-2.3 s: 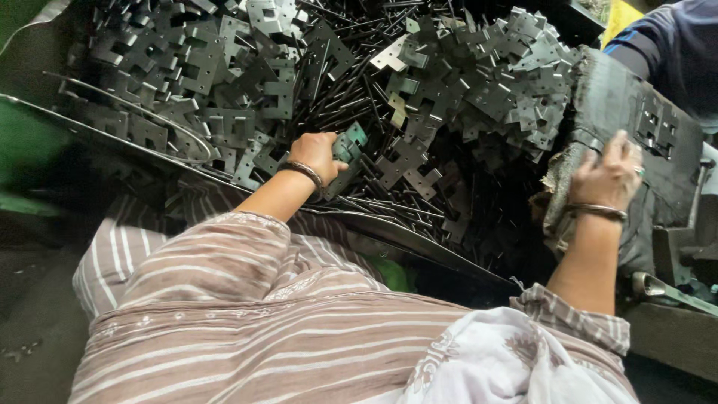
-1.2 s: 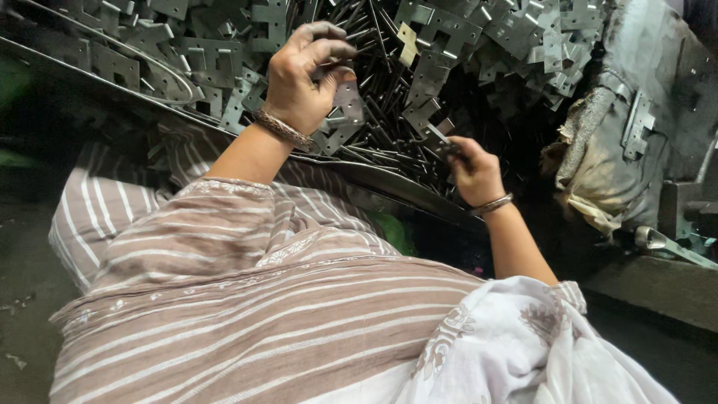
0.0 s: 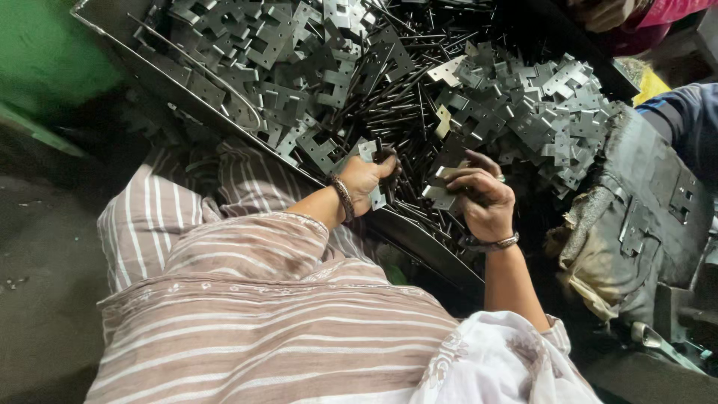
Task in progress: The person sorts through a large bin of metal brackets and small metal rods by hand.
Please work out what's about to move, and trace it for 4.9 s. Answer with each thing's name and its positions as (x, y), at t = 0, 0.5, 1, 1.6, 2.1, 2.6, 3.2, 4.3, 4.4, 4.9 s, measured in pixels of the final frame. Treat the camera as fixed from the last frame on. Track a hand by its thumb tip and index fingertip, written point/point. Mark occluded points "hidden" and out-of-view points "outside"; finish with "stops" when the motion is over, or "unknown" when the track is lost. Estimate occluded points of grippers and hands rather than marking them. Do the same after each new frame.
notched steel hinge bracket: (368, 171) (385, 196) (637, 194) (642, 244) (642, 244) (642, 244) (642, 244) hidden hidden hidden
notched steel hinge bracket: (447, 187) (409, 205) (643, 193) (637, 233) (637, 233) (637, 233) (637, 233) hidden hidden hidden
notched steel hinge bracket: hidden hidden hidden (379, 152) (363, 129) (313, 102) (336, 118) (599, 198) (683, 221) (643, 252)
notched steel hinge bracket: (454, 196) (454, 196) (454, 196) (454, 196) (457, 193) (490, 198) (476, 206) (599, 206) (686, 224) (635, 243)
left hand: (396, 159)/(397, 162) (399, 168)/(424, 186) (373, 179)/(357, 152) (380, 160)/(376, 146) (350, 119)/(348, 122) (327, 124)/(338, 63) (341, 136)/(336, 130) (328, 170)/(307, 133) (329, 174)/(312, 136) (361, 179)/(367, 147)
right hand: (456, 196)/(450, 184) (421, 219)/(409, 195) (629, 217)/(659, 193) (495, 196)/(518, 173) (455, 199)/(469, 184) (479, 202)/(485, 188) (485, 213)/(496, 200) (592, 215)/(600, 201) (658, 233)/(691, 221) (478, 186)/(502, 143)

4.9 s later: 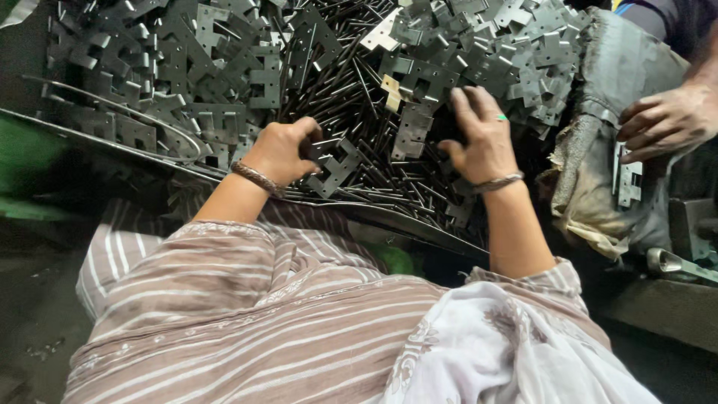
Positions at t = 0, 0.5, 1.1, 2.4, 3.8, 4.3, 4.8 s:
notched steel hinge bracket: (307, 146) (295, 93) (294, 105) (646, 134) hidden hidden hidden
notched steel hinge bracket: (413, 131) (430, 117) (431, 150) (646, 134) hidden hidden hidden
notched steel hinge bracket: hidden hidden hidden hidden (264, 90) (293, 115) (347, 159)
notched steel hinge bracket: hidden hidden hidden hidden (446, 88) (425, 154) (321, 175)
left hand: (319, 169)/(316, 135) (306, 107)/(309, 86) (298, 105)/(291, 100) (342, 156)/(354, 137) (287, 109)/(279, 75) (296, 121)/(296, 115) (339, 120)/(367, 136)
right hand: (446, 146)/(459, 94) (435, 118)/(432, 101) (452, 149)/(463, 123) (629, 157)/(665, 124) (452, 90)/(460, 76) (445, 139)/(438, 134) (354, 184)/(349, 145)

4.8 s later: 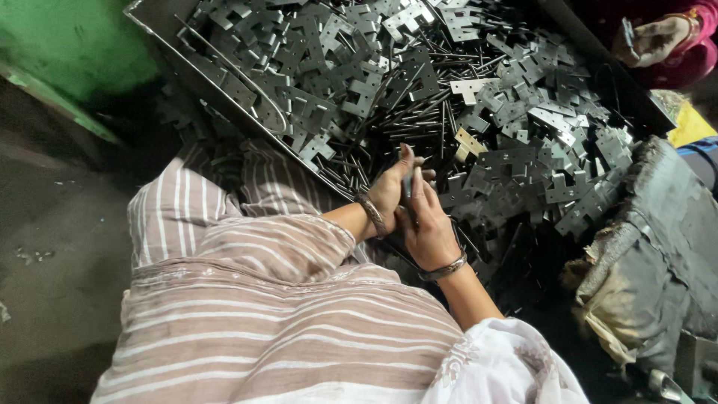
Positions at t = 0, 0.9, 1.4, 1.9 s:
notched steel hinge bracket: (407, 186) (550, 235) (662, 273) (662, 273)
notched steel hinge bracket: (412, 190) (576, 242) (655, 267) (655, 267)
notched steel hinge bracket: hidden (371, 101) (378, 104) (383, 171)
notched steel hinge bracket: (441, 196) (441, 196) (436, 199) (469, 201)
left hand: (410, 152)/(427, 173) (380, 124)/(383, 120) (381, 124)/(380, 102) (396, 175)/(392, 170)
right hand: (407, 210)/(419, 175) (644, 264)/(685, 249) (451, 206)/(434, 173) (478, 211)/(476, 197)

